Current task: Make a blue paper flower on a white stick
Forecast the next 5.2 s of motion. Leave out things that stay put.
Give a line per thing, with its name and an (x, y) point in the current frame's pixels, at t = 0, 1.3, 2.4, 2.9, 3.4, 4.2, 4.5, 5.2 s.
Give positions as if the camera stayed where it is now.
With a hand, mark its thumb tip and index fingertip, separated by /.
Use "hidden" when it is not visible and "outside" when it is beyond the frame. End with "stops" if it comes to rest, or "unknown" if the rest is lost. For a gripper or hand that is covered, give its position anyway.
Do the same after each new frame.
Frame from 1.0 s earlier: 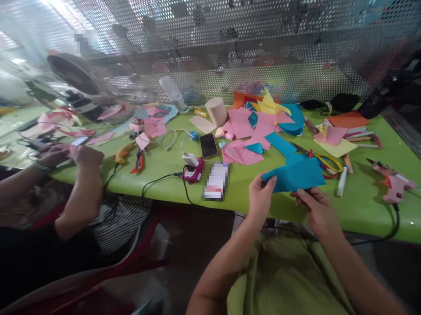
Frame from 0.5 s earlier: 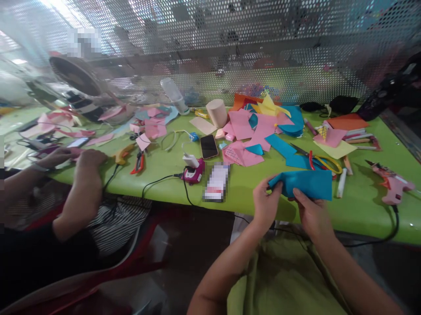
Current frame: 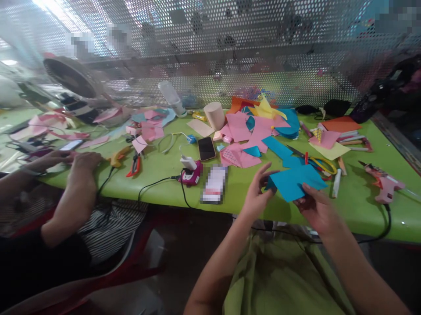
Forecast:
blue square paper sheet: (295, 182) (292, 186) (295, 195) (295, 202) (304, 196) (297, 196) (295, 195) (287, 193)
left hand: (279, 187)/(272, 165) (276, 175)/(274, 176) (264, 186)/(265, 184) (278, 183)/(284, 181) (283, 189)/(286, 190) (276, 189)/(274, 191) (274, 184)/(269, 190) (268, 173)/(264, 185)
right hand: (301, 184)/(304, 183) (310, 178)/(309, 173) (322, 188)/(322, 185) (329, 193)/(323, 197) unknown

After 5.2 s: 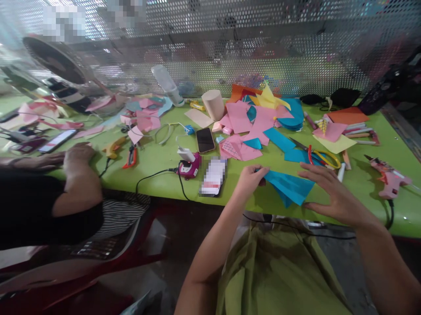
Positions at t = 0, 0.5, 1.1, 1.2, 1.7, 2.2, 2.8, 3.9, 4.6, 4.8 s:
blue square paper sheet: (289, 187) (304, 176) (304, 191) (306, 192) (307, 204) (304, 190) (295, 188) (293, 177) stops
blue paper folded into a small triangle: (253, 144) (253, 144) (253, 144) (253, 144) (253, 144) (253, 144) (253, 144) (292, 140) (297, 137) (298, 136)
left hand: (270, 167)/(265, 178) (286, 181)/(281, 172) (269, 183)/(277, 179) (266, 183)/(277, 177) (297, 184)/(296, 185) (289, 182)/(288, 186) (289, 183)/(286, 187) (286, 137)/(280, 141) (294, 145)/(290, 131) (291, 143)/(287, 146)
right hand: (303, 197)/(297, 174) (317, 169)/(319, 165) (330, 176)/(332, 176) (332, 178)/(335, 179) (337, 187)/(337, 195) (305, 190)/(301, 173) (299, 184)/(299, 182) (299, 141)/(293, 146) (307, 141)/(304, 147) (309, 139)/(305, 147)

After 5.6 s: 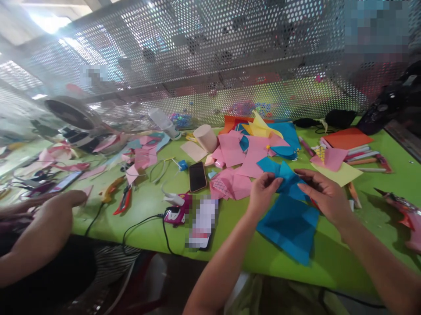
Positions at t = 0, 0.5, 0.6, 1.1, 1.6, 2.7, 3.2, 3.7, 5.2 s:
blue paper folded into a small triangle: (289, 179) (285, 181) (284, 181) (285, 183) (284, 183) (296, 183) (300, 180) (299, 179) (291, 179)
left hand: (285, 176)/(276, 183) (280, 172)/(276, 183) (279, 172)/(276, 183) (278, 171)/(276, 181) (277, 172)/(278, 178) (283, 181)/(276, 178) (278, 176)/(274, 175) (277, 175)/(272, 174) (287, 178)/(280, 166)
right hand: (298, 184)/(295, 173) (299, 186)/(297, 181) (300, 186)/(299, 181) (298, 188)/(297, 187) (294, 196)/(295, 197) (316, 183)/(317, 177) (322, 176)/(322, 164) (321, 174)/(328, 170) (305, 184)/(311, 178)

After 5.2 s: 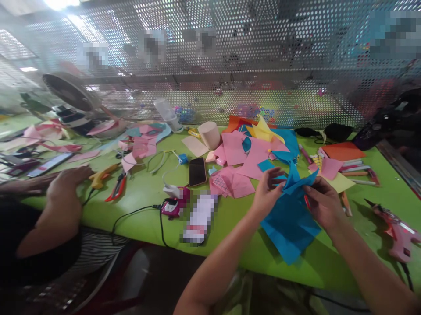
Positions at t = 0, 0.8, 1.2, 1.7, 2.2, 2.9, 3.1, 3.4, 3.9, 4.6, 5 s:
blue square paper sheet: (291, 228) (291, 228) (291, 228) (291, 228) (291, 228) (291, 228) (285, 210) (294, 199) stops
blue paper folded into a small triangle: (295, 180) (301, 178) (306, 183) (308, 189) (303, 189) (252, 183) (254, 179) stops
left hand: (288, 181)/(281, 169) (290, 185)/(292, 185) (298, 192)/(295, 187) (303, 194)/(297, 192) (291, 185)/(294, 196) (249, 177)/(248, 174) (266, 178)/(266, 175) (283, 193)/(272, 201) (277, 193)/(281, 194) (282, 194)/(283, 194) (285, 195)/(286, 194)
right hand: (304, 187)/(309, 183) (302, 188)/(308, 177) (308, 183)/(312, 179) (307, 186)/(311, 182) (305, 187)/(306, 181) (288, 208)/(288, 201) (298, 196)/(296, 193) (309, 192)/(301, 194) (297, 191)/(293, 182) (296, 192)/(296, 196) (294, 194)/(293, 196)

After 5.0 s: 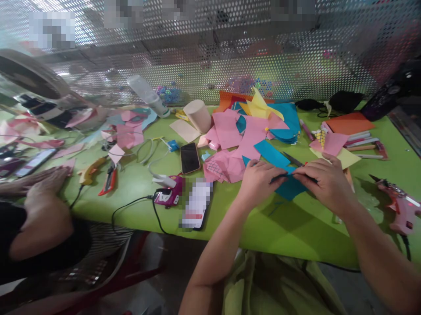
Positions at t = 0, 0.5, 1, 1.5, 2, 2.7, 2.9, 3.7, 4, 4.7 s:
blue square paper sheet: (290, 184) (291, 173) (296, 172) (299, 171) (298, 168) (291, 177) (293, 181) (294, 167) (301, 170) (304, 169)
left hand: (284, 176)/(285, 176) (275, 168)/(277, 171) (277, 167)/(280, 168) (280, 167)/(283, 168) (278, 165)/(281, 166) (285, 169)/(286, 169) (283, 168)/(284, 169) (272, 162)/(276, 163) (277, 164)/(281, 163) (281, 166)/(285, 164)
right hand: (294, 175)/(293, 177) (309, 164)/(309, 150) (297, 169)/(295, 165) (298, 168)/(296, 166) (304, 165)/(306, 158) (296, 174)/(292, 174) (298, 173)/(294, 173) (304, 165)/(309, 159) (292, 173)/(294, 164) (295, 170)/(295, 164)

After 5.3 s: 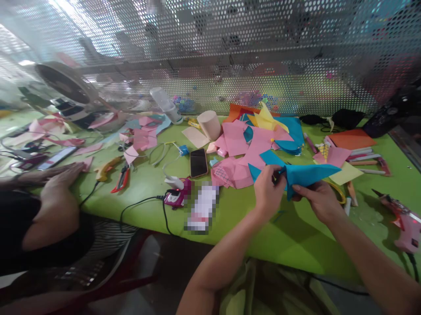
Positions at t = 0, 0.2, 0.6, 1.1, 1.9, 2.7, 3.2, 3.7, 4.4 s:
blue square paper sheet: (303, 176) (308, 174) (314, 167) (310, 172) (307, 185) (303, 186) (307, 176) stops
left hand: (281, 174)/(282, 171) (287, 174)/(289, 172) (290, 181)/(298, 169) (288, 180)/(292, 171) (290, 178)/(292, 181) (286, 179)/(288, 181) (289, 182)/(292, 171) stops
right hand: (292, 185)/(294, 186) (295, 183)/(295, 182) (301, 179)/(301, 177) (303, 179)/(308, 183) (300, 181)/(302, 183) (294, 183)/(295, 180) (297, 180)/(298, 178) (297, 180)/(296, 175) (295, 181)/(292, 178)

